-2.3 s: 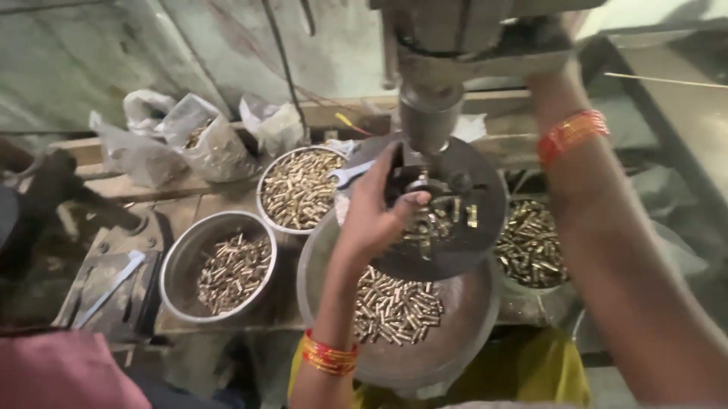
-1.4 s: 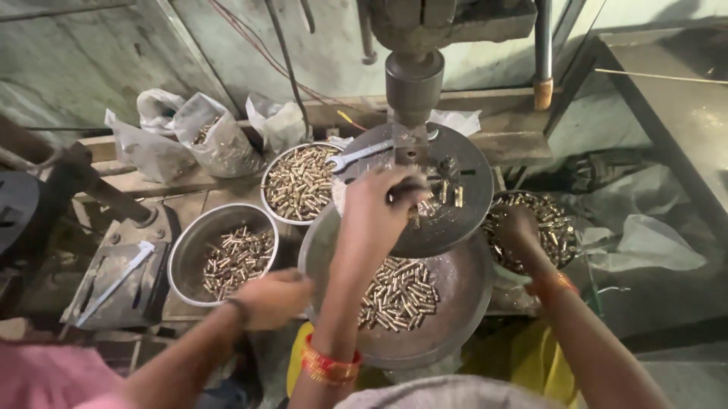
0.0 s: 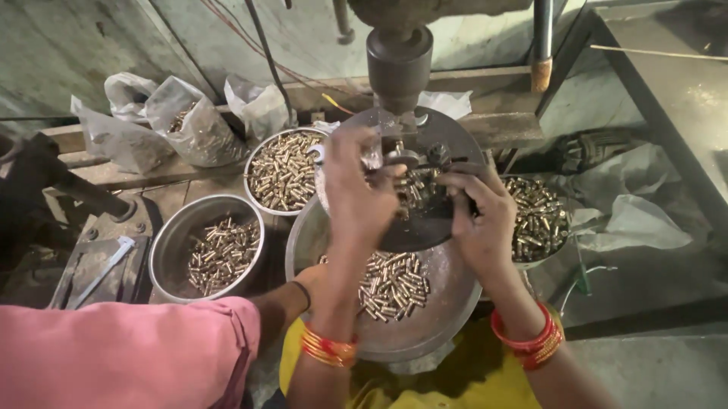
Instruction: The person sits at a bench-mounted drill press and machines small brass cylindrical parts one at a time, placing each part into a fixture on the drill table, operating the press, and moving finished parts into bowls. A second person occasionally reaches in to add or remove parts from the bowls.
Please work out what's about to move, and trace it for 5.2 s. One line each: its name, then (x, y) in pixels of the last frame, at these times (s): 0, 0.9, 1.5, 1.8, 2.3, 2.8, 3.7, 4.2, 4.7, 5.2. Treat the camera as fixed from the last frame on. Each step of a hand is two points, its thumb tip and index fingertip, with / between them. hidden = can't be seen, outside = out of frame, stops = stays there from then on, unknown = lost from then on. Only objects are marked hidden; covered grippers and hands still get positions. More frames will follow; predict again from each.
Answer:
round dark metal part holder: (398, 166) (416, 168) (402, 151) (403, 156) (384, 185) (432, 202) (397, 135) (406, 164) (406, 141) (400, 173)
left hand: (384, 163)/(372, 129) (414, 171)/(388, 119) (413, 157)/(408, 135) (415, 159)/(409, 137) (395, 195)/(394, 170) (436, 204)/(448, 182) (403, 138)/(378, 89) (408, 171)/(385, 124) (414, 150)/(412, 125) (417, 179)/(409, 157)
right hand: (457, 186)/(444, 175) (520, 16)/outside (501, 209)/(497, 210) (493, 211)/(493, 209) (524, 168)/(525, 156) (469, 182)/(463, 178) (497, 38)/outside outside (488, 179)/(487, 176) (487, 209)/(492, 205)

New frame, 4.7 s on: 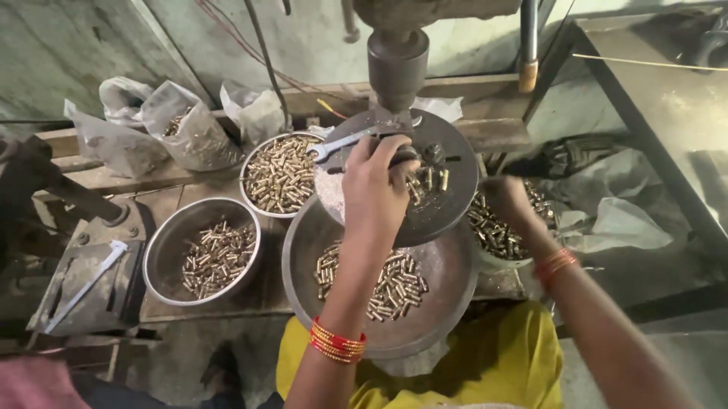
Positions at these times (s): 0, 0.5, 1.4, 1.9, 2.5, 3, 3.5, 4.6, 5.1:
round dark metal part holder: (400, 155) (394, 186) (434, 227) (391, 165) (399, 151) (405, 167) (400, 164) (394, 184) (398, 171)
drill press feed lever with orange tip: (529, 57) (529, 57) (529, 57) (529, 57) outside (534, 32) (537, 65) stops
left hand: (408, 163)/(406, 139) (411, 192)/(403, 170) (440, 235)/(444, 206) (389, 168)/(389, 140) (404, 155)/(375, 101) (410, 180)/(387, 133) (410, 167)/(407, 151) (407, 189)/(403, 173) (388, 178)/(398, 154)
right hand: (479, 189)/(478, 186) (479, 218)/(483, 215) (471, 210)/(470, 200) (455, 198)/(445, 184) (497, 10)/outside (509, 30)/outside (485, 239)/(479, 232) (449, 196)/(447, 167) (449, 199)/(435, 185)

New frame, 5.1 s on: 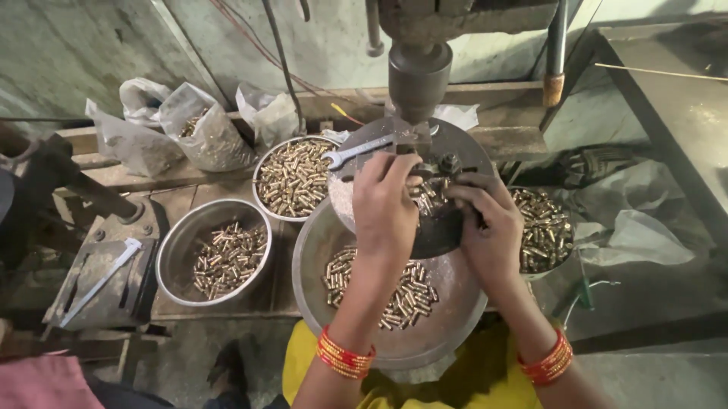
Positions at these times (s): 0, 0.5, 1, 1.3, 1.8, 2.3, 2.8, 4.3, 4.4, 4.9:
round dark metal part holder: (414, 172) (416, 162) (425, 166) (422, 159) (403, 192) (416, 212) (437, 213) (421, 168) (418, 165) (408, 205)
drill press feed lever with orange tip: (555, 70) (555, 70) (555, 70) (555, 70) (555, 70) (555, 70) (555, 70) (562, 33) (571, 68) (569, 78)
left hand: (404, 178)/(415, 154) (423, 165)/(397, 111) (432, 177)/(407, 125) (420, 163)/(425, 142) (417, 202)/(411, 175) (424, 220)/(426, 191) (440, 214)/(447, 201) (426, 176)/(399, 124) (421, 174)/(409, 139) (427, 208)/(421, 185)
right hand: (464, 202)/(451, 187) (522, 35)/outside (528, 35)/(546, 10) (505, 203)/(509, 206) (501, 237)/(504, 233) (519, 192)/(526, 178) (477, 204)/(470, 188) (531, 61)/(541, 52) (510, 109)/(517, 108) (514, 221)/(514, 219)

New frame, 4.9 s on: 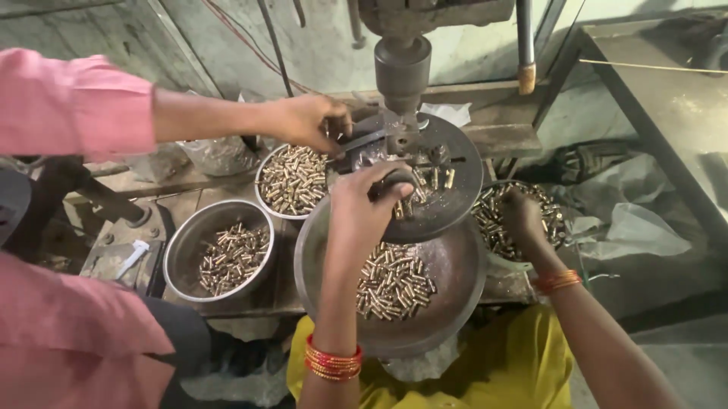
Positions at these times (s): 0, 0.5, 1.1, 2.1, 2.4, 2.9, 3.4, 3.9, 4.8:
round dark metal part holder: (394, 182) (422, 192) (396, 157) (411, 170) (393, 150) (404, 160) (376, 196) (427, 216) (386, 207)
drill press feed lever with orange tip: (526, 60) (526, 60) (526, 60) (518, 51) (516, 48) (525, 53) stops
small brass cylindrical part: hidden hidden hidden hidden hidden hidden hidden (465, 202) (392, 184)
left hand: (411, 183)/(404, 162) (422, 190)/(431, 171) (387, 170)/(402, 137) (412, 172)/(392, 119) (391, 156)/(388, 120) (407, 164)/(406, 141) (387, 205)/(377, 182) (430, 220)/(434, 198) (394, 210)/(386, 190)
right hand: (502, 205)/(501, 203) (453, 182)/(449, 169) (457, 174)/(445, 163) outside (483, 91)/(491, 90) (487, 224)/(487, 218) (490, 217)/(486, 213) (479, 203)/(477, 190) (448, 215)/(438, 202)

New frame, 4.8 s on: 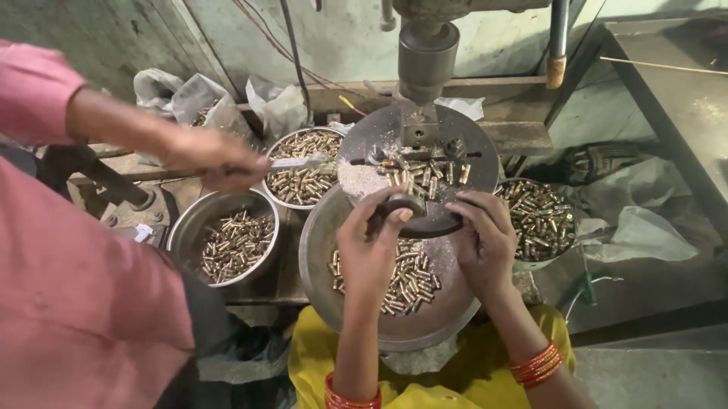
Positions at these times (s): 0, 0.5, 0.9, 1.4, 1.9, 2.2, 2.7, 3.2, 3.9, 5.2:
round dark metal part holder: (400, 207) (413, 159) (419, 149) (421, 167) (416, 148) (420, 169) (385, 194) (421, 206) (303, 214) (290, 223)
small brass cylindrical part: hidden hidden hidden hidden hidden hidden hidden (443, 197) (313, 191) (296, 201)
left hand: (408, 210)/(401, 189) (405, 167)/(422, 144) (415, 151)/(391, 96) (422, 168)/(404, 115) (421, 156)/(412, 127) (430, 170)/(428, 153) (393, 197)/(394, 180) (424, 202)/(438, 186) (311, 217)/(303, 197) (292, 224)/(282, 208)
right hand: (463, 219)/(454, 204) (467, 219)/(454, 208) (505, 160)/(519, 140) (530, 12)/outside (499, 124)/(500, 114) (487, 235)/(484, 224) (545, 165)/(556, 154) (460, 200)/(456, 188) (396, 357)/(381, 341) (410, 362)/(401, 338)

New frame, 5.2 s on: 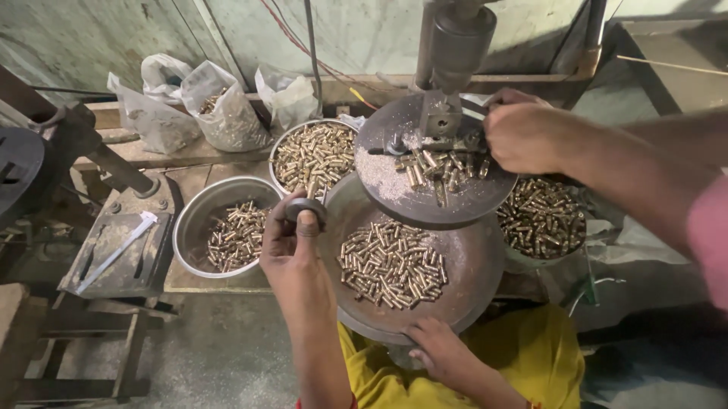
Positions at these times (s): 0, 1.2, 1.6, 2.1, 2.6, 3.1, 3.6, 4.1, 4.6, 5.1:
round dark metal part holder: (305, 212) (325, 213) (329, 213) (331, 211) (337, 211) (369, 232) (382, 234) (437, 292) (427, 178) (434, 143)
small brass cylindrical part: (312, 190) (333, 190) (337, 191) (338, 189) (347, 192) (381, 198) (393, 204) (435, 267) (439, 150) hidden
left hand: (307, 214)/(298, 196) (326, 213)/(318, 197) (331, 213)/(323, 195) (333, 211)/(324, 194) (342, 213)/(332, 194) (377, 233)/(379, 212) (386, 236)/(392, 215) (433, 303)/(438, 282) (430, 183)/(434, 164) (420, 152)/(435, 128)
right hand: (414, 355)/(406, 331) (414, 355)/(406, 331) (414, 355)/(406, 330) (413, 355)/(405, 329) (413, 356)/(406, 331) (415, 354)/(407, 329) (413, 350)/(404, 325) (443, 316)/(446, 273) (441, 320)/(436, 292) (428, 335)/(419, 313)

